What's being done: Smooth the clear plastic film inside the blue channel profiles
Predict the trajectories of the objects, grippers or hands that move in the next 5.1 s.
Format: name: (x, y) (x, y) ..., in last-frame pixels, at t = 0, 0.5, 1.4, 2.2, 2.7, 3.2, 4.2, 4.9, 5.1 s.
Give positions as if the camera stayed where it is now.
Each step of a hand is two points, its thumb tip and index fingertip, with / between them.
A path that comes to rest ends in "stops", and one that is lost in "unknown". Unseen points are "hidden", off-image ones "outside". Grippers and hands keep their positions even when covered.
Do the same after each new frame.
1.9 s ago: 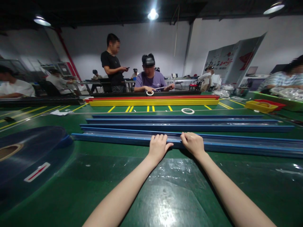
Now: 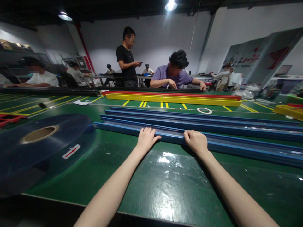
blue channel profile: (197, 141) (198, 142) (200, 141) (200, 141) (200, 141) (200, 141) (199, 141) (216, 144) (216, 143)
right hand: (186, 131)/(187, 138) (185, 132)/(187, 138) (187, 134)/(191, 139) (193, 131)/(195, 138) (191, 131)/(193, 138) (190, 132)/(191, 138) (188, 131)/(189, 137) (210, 133)/(209, 140) (208, 133)/(207, 139)

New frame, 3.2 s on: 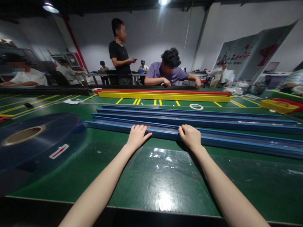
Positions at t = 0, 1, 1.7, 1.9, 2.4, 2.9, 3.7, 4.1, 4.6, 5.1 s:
blue channel profile: (189, 136) (189, 136) (203, 138) (204, 137) (203, 138) (202, 140) (201, 142) stops
left hand: (152, 134)/(148, 130) (151, 134)/(147, 130) (153, 135)/(147, 134) (152, 135)/(146, 134) (153, 135)/(146, 134) (154, 137)/(147, 137) (157, 141)/(150, 140) (153, 138)/(148, 136) (152, 138)/(147, 137) (153, 138)/(149, 139)
right hand: (180, 127)/(182, 133) (179, 127)/(180, 133) (199, 128)/(199, 134) (197, 128)/(197, 134) (181, 130)/(186, 136) (184, 131)/(187, 138) (173, 135)/(179, 141) (171, 136)/(174, 139) (171, 137)/(172, 139) (170, 138)/(173, 143)

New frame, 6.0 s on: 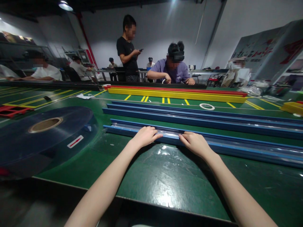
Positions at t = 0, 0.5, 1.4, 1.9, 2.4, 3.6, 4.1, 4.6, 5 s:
blue channel profile: (215, 144) (209, 143) (207, 144) (208, 143) (209, 143) (210, 143) (211, 143) (207, 141) (200, 137)
left hand: (163, 135)/(157, 136) (162, 134)/(157, 136) (143, 123)/(140, 130) (129, 122)/(130, 127) (124, 121)/(125, 126) (140, 120)/(141, 121) (161, 128)/(160, 126) (150, 124)/(151, 125) (144, 122)/(146, 122)
right hand: (180, 136)/(182, 143) (177, 135)/(182, 143) (167, 133)/(170, 139) (167, 133)/(170, 139) (167, 133)/(170, 139) (179, 128)/(183, 133) (184, 127)/(186, 133) (187, 129)/(187, 132) (212, 135)/(212, 132)

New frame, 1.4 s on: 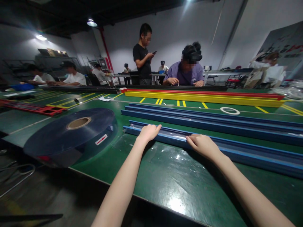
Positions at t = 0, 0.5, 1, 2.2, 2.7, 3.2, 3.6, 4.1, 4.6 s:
blue channel profile: (236, 153) (237, 152) (238, 153) (241, 152) (241, 153) (235, 150) (225, 145) (218, 139) (209, 133)
left hand: (161, 126)/(157, 133) (147, 124)/(147, 129) (142, 123)/(142, 128) (158, 123)/(158, 124) (180, 132)/(178, 129) (167, 128)/(168, 128) (161, 125)/(163, 125) (153, 120)/(155, 120) (153, 118)/(153, 117)
right hand: (186, 138)/(189, 145) (186, 138)/(190, 145) (186, 138)/(190, 145) (201, 133)/(204, 139) (206, 133)/(208, 139) (209, 135)/(209, 138) (241, 143)/(239, 140) (268, 146)/(264, 141) (255, 136)/(252, 128)

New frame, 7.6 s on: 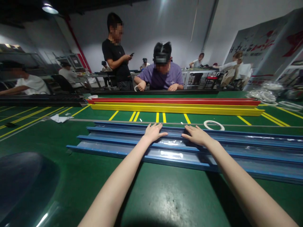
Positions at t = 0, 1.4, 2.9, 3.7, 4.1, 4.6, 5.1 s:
blue channel profile: (199, 136) (194, 130) (206, 177) (196, 176) (188, 172) (175, 165) (164, 162)
left hand: (168, 134)/(163, 125) (168, 129)/(163, 120) (203, 197)/(186, 170) (172, 174)/(168, 163) (163, 169)/(160, 158) (141, 159)/(141, 150) (136, 161)/(138, 152)
right hand: (181, 135)/(182, 127) (181, 131)/(189, 126) (226, 197)/(233, 176) (202, 192)/(210, 174) (192, 189)/(202, 172) (166, 180)/(180, 169) (188, 177)/(187, 164)

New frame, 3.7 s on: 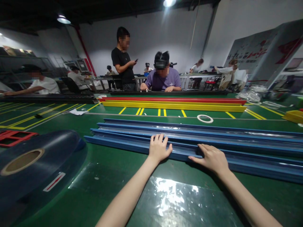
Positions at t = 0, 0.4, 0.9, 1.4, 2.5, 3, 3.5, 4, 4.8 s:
blue channel profile: (189, 154) (183, 152) (173, 146) (165, 144) (156, 146) (117, 139) (101, 138) (100, 141) (94, 148)
left hand: (171, 145)/(168, 139) (164, 143)/(162, 137) (148, 138)/(148, 132) (145, 138)/(145, 133) (172, 144)/(172, 141) (141, 139)/(143, 137) (139, 139)/(140, 137) (179, 160)/(181, 152) (179, 168)/(184, 160)
right hand: (192, 157)/(198, 147) (184, 155)/(192, 146) (166, 149)/(176, 144) (182, 147)/(182, 141) (177, 144)/(180, 147) (195, 145)/(196, 148) (198, 149)/(198, 151) (191, 149)/(191, 147) (191, 156)/(192, 146)

